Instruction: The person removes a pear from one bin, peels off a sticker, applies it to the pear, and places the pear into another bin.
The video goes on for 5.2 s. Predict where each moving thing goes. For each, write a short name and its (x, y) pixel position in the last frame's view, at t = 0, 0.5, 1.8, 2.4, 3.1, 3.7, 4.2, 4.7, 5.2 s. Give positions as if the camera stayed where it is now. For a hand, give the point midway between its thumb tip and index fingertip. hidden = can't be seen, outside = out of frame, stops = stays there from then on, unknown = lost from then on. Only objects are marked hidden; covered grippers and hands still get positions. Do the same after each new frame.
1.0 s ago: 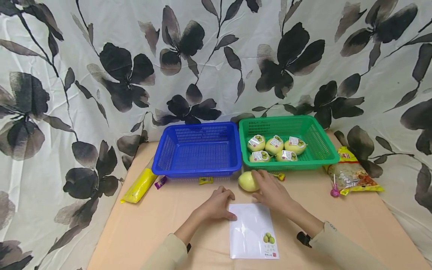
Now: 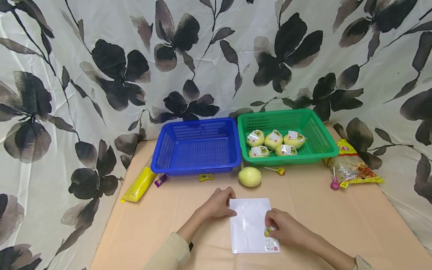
pear label sticker: (271, 239) (272, 241) (281, 235) (270, 232) (286, 240) (288, 236) (301, 233) (276, 202) (255, 178)
white sticker backing sheet: (254, 225) (254, 225) (252, 224) (250, 223) (253, 223) (254, 222) (254, 222) (253, 221) (250, 217)
left hand: (234, 209) (235, 208) (235, 209) (235, 210) (235, 210) (236, 210) (235, 210) (234, 206) (241, 177)
right hand: (268, 233) (274, 236) (286, 233) (272, 229) (290, 243) (292, 239) (305, 233) (280, 204) (259, 179)

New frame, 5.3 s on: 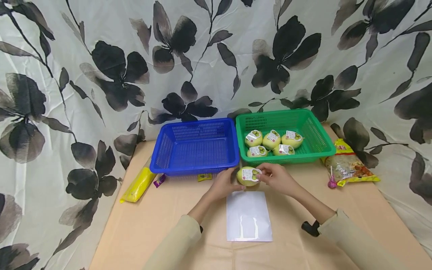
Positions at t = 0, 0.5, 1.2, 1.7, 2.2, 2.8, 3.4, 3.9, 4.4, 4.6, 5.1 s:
pale green pear: (248, 176) (248, 177) (248, 178) (247, 178) (247, 179) (249, 180) (278, 183) (302, 143) (302, 140) (303, 142) (303, 145)
pear label sticker: (252, 175) (251, 174) (250, 176) (249, 177) (249, 178) (252, 179) (281, 182) (305, 140) (301, 135) (300, 139) (300, 143)
left hand: (242, 176) (244, 177) (243, 175) (243, 176) (243, 176) (245, 176) (253, 162) stops
right hand: (255, 176) (255, 175) (255, 175) (256, 179) (254, 177) (249, 182) (277, 185) (301, 145) (300, 139) (300, 142) (302, 147)

